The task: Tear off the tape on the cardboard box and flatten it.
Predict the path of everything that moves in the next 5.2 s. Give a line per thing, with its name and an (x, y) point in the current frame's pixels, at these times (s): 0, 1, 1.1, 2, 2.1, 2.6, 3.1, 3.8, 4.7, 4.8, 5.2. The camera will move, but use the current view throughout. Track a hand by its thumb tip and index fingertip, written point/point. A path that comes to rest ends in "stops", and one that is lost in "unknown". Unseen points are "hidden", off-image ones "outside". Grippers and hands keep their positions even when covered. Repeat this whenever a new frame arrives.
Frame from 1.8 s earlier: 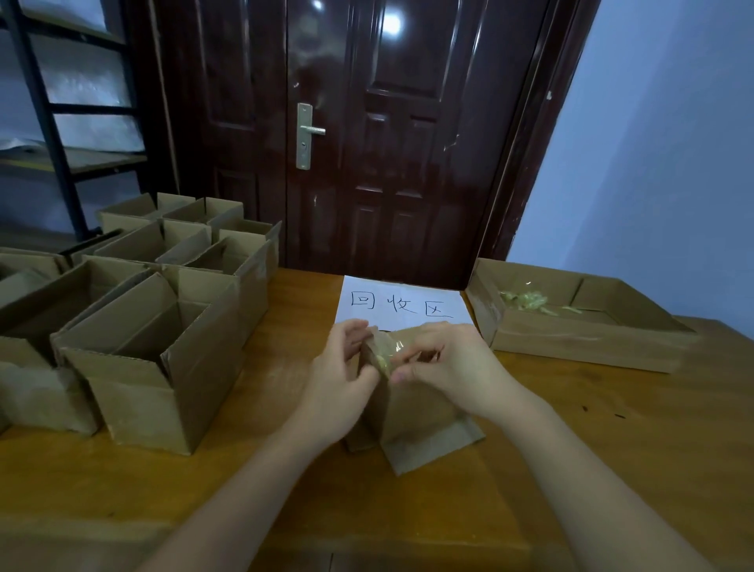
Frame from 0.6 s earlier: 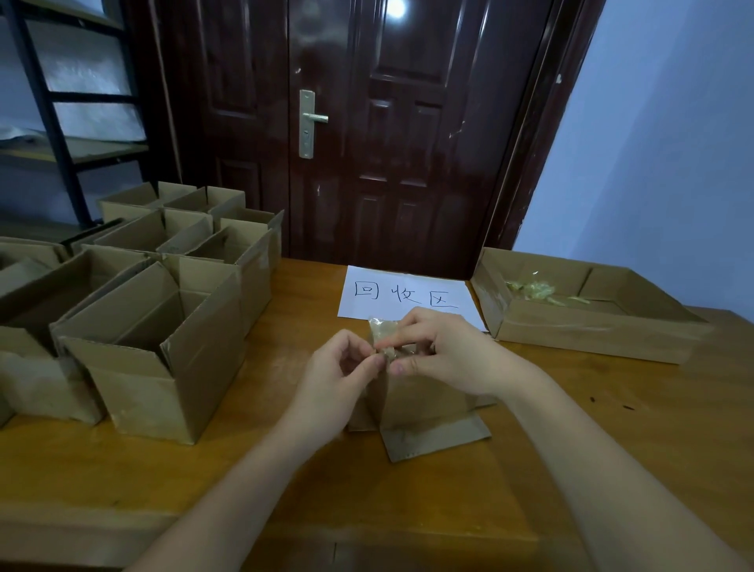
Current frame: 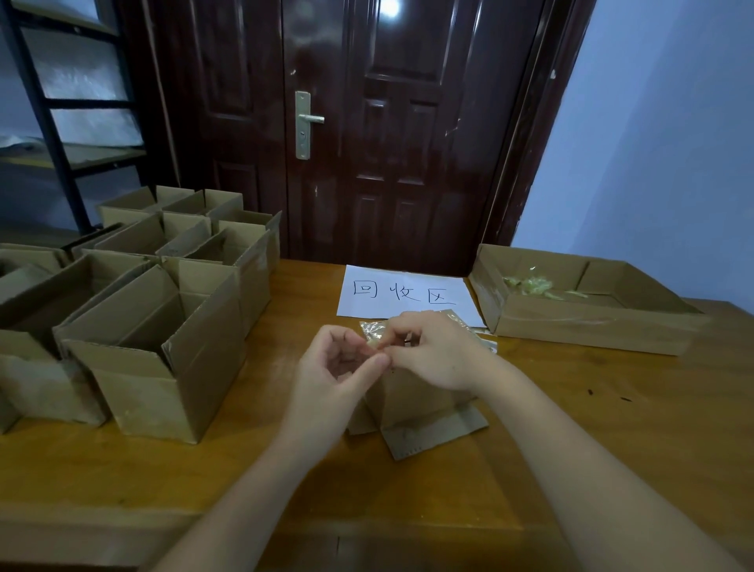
strip of clear yellowish packing tape: (377, 335) (385, 337) (386, 337) (397, 341) (397, 340) (387, 347) (395, 350) (387, 361) (389, 338) (389, 340) (393, 334)
left hand: (387, 361)/(368, 349) (395, 385)/(389, 363) (396, 384)/(389, 363) (393, 386)/(390, 360) (395, 386)/(389, 358) (406, 390)/(384, 322) (406, 391)/(386, 328) (406, 387)/(388, 328) (401, 385)/(389, 323) (403, 385)/(391, 323) (409, 382)/(395, 326)
right hand: (377, 350)/(381, 357) (387, 329)/(386, 333) (387, 326)/(386, 331) (407, 345)/(377, 339) (397, 352)/(384, 346) (392, 342)/(392, 349) (405, 362)/(397, 369) (391, 377)/(396, 387) (396, 322)/(388, 322) (392, 326)/(390, 335) (393, 327)/(397, 311)

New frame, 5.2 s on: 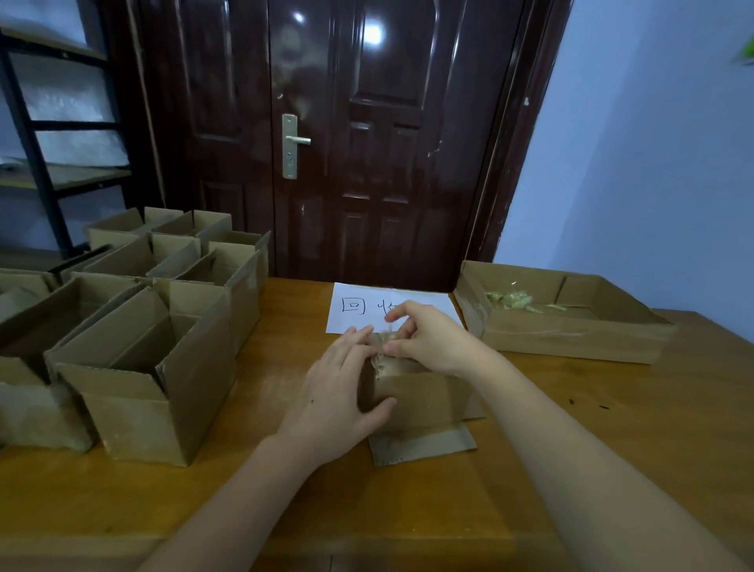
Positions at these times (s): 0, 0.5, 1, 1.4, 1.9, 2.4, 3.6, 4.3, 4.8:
small brown cardboard box: (415, 394) (413, 391) (414, 391) (415, 391) (415, 390) (418, 388) (422, 378) (415, 369) (416, 371)
strip of clear yellowish packing tape: (382, 350) (410, 340) (398, 345) (419, 338) (411, 344) (458, 342) (460, 337) (451, 332) (460, 326)
left hand: (398, 396)/(383, 342) (408, 391)/(388, 345) (406, 393)/(386, 352) (406, 390)/(394, 343) (408, 394)/(396, 349) (420, 383)/(408, 331) (423, 367)/(421, 325) (436, 365)/(441, 323) (420, 381)/(422, 343)
right hand: (382, 344)/(385, 327) (430, 326)/(421, 331) (399, 339)/(403, 333) (428, 332)/(419, 336) (406, 340)/(417, 328) (471, 333)/(458, 330) (464, 330)/(457, 326) (462, 330)/(461, 339) (471, 326)/(467, 335)

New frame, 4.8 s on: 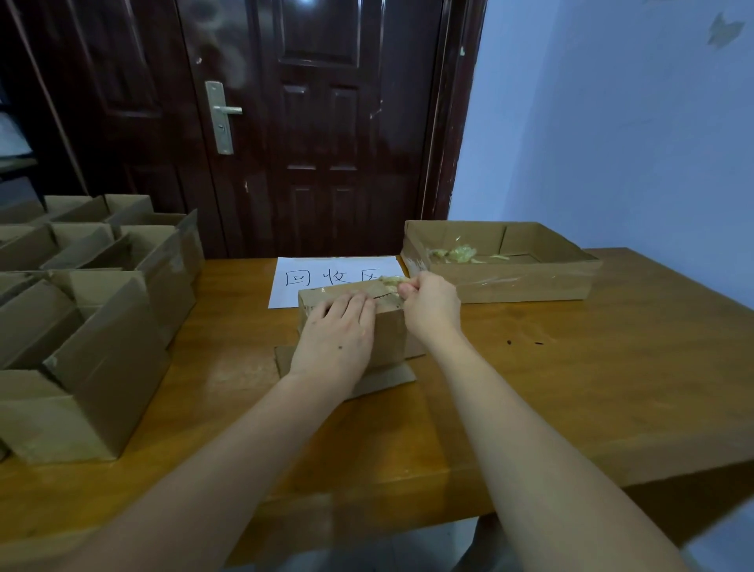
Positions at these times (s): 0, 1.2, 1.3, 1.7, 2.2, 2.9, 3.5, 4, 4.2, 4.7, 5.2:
small brown cardboard box: (356, 333) (354, 333) (351, 333) (336, 336) stops
strip of clear yellowish packing tape: (395, 283) (391, 290) (386, 294) (374, 305) (382, 306) (375, 303) (384, 294) (375, 304) (373, 304) (389, 305) (394, 303)
left hand: (360, 341)/(359, 305) (364, 331)/(365, 295) (355, 337)/(358, 304) (387, 352)/(354, 314) (385, 356)/(354, 315) (383, 355)/(356, 313) (385, 353)/(354, 313) (386, 348)/(358, 306) (386, 348)/(358, 307) (392, 331)/(358, 310) (387, 332)/(362, 305)
right hand: (404, 282)/(403, 291) (403, 294)/(401, 296) (401, 299)/(393, 302) (382, 310)/(374, 310) (398, 301)/(380, 297) (364, 313)/(356, 290) (386, 291)/(388, 294) (380, 292)/(364, 294) (365, 296)/(369, 297) (394, 294)/(389, 302) (371, 303)/(382, 297)

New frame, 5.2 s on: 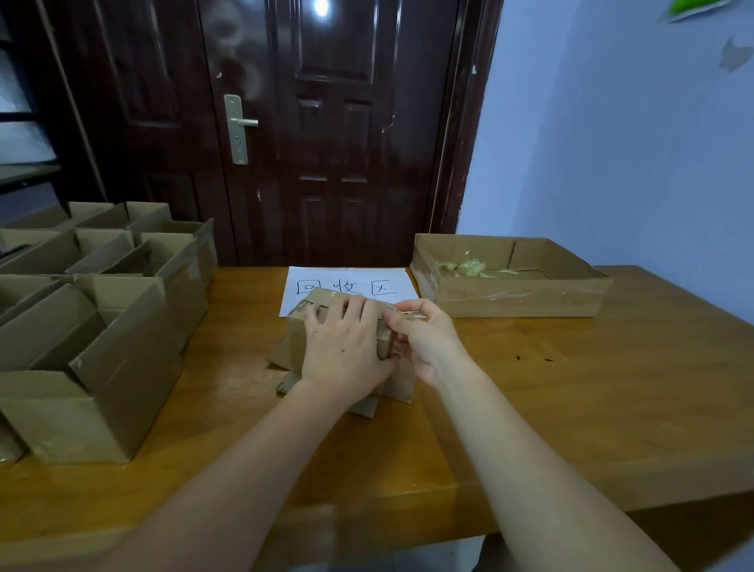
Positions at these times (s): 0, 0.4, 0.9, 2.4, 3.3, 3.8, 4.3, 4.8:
small brown cardboard box: (342, 346) (345, 346) (344, 349) (337, 353) (336, 366) stops
strip of clear yellowish packing tape: (405, 316) (416, 315) (392, 318) (387, 323) (385, 333) (405, 318) (454, 266) (446, 264)
left hand: (398, 344)/(373, 317) (392, 358)/(379, 317) (389, 361)/(378, 321) (379, 365)/(365, 336) (372, 371)/(358, 346) (369, 377)/(359, 346) (368, 376)/(361, 340) (369, 374)/(364, 339)
right hand: (382, 315)/(393, 309) (403, 323)/(410, 313) (383, 311)/(376, 304) (387, 329)/(385, 310) (389, 344)/(385, 332) (401, 324)/(412, 307) (464, 259)/(466, 255) (455, 256)/(448, 249)

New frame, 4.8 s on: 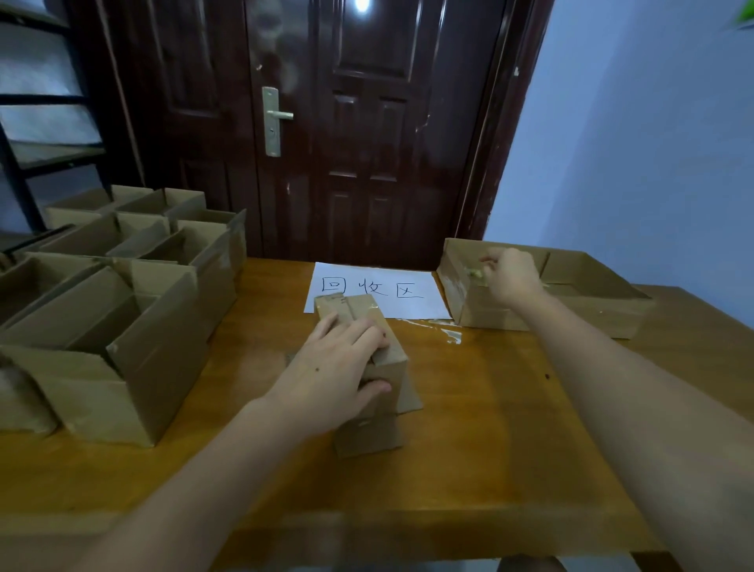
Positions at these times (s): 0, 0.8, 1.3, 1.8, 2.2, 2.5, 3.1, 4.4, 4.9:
small brown cardboard box: (360, 368) (338, 375) (350, 366) (361, 371) (369, 378) (367, 379) (373, 366) (375, 352) (389, 354)
left hand: (395, 381)/(392, 344) (353, 373)/(336, 329) (346, 367)/(335, 314) (366, 390)/(338, 315) (369, 373)/(377, 344) (378, 365)/(356, 338) (363, 367)/(340, 308) (365, 371)/(322, 307) (367, 376)/(341, 305)
right hand: (488, 265)/(482, 257) (351, 366)/(338, 318) (371, 359)/(382, 313) (333, 361)/(389, 331) (403, 382)/(391, 319) (410, 383)/(378, 332) (380, 377)/(396, 322) (394, 362)/(446, 319) (387, 352)/(443, 304)

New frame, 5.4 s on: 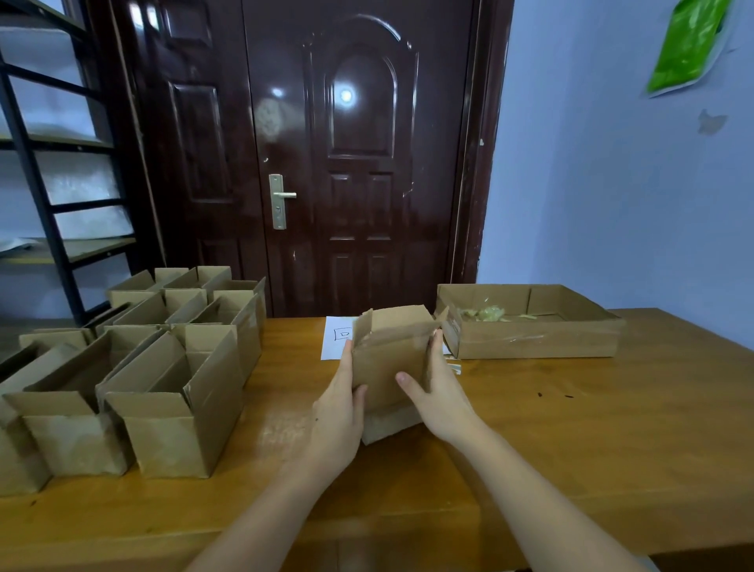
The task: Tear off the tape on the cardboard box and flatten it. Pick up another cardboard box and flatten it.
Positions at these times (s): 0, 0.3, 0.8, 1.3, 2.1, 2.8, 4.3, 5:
small brown cardboard box: (394, 372) (379, 362) (377, 363) (391, 380) (385, 411) (484, 393) (529, 414) (529, 414)
left hand: (363, 384)/(346, 334) (336, 371)/(324, 329) (368, 384)/(335, 329) (373, 406)/(347, 340) (367, 436)/(352, 390) (478, 412)/(447, 390) (384, 373)/(365, 340) (187, 417)/(164, 367)
right hand: (394, 371)/(436, 324) (413, 366)/(429, 326) (416, 389)/(428, 329) (412, 403)/(428, 334) (412, 421)/(419, 395) (487, 403)/(490, 385) (381, 361)/(376, 327) (181, 408)/(176, 372)

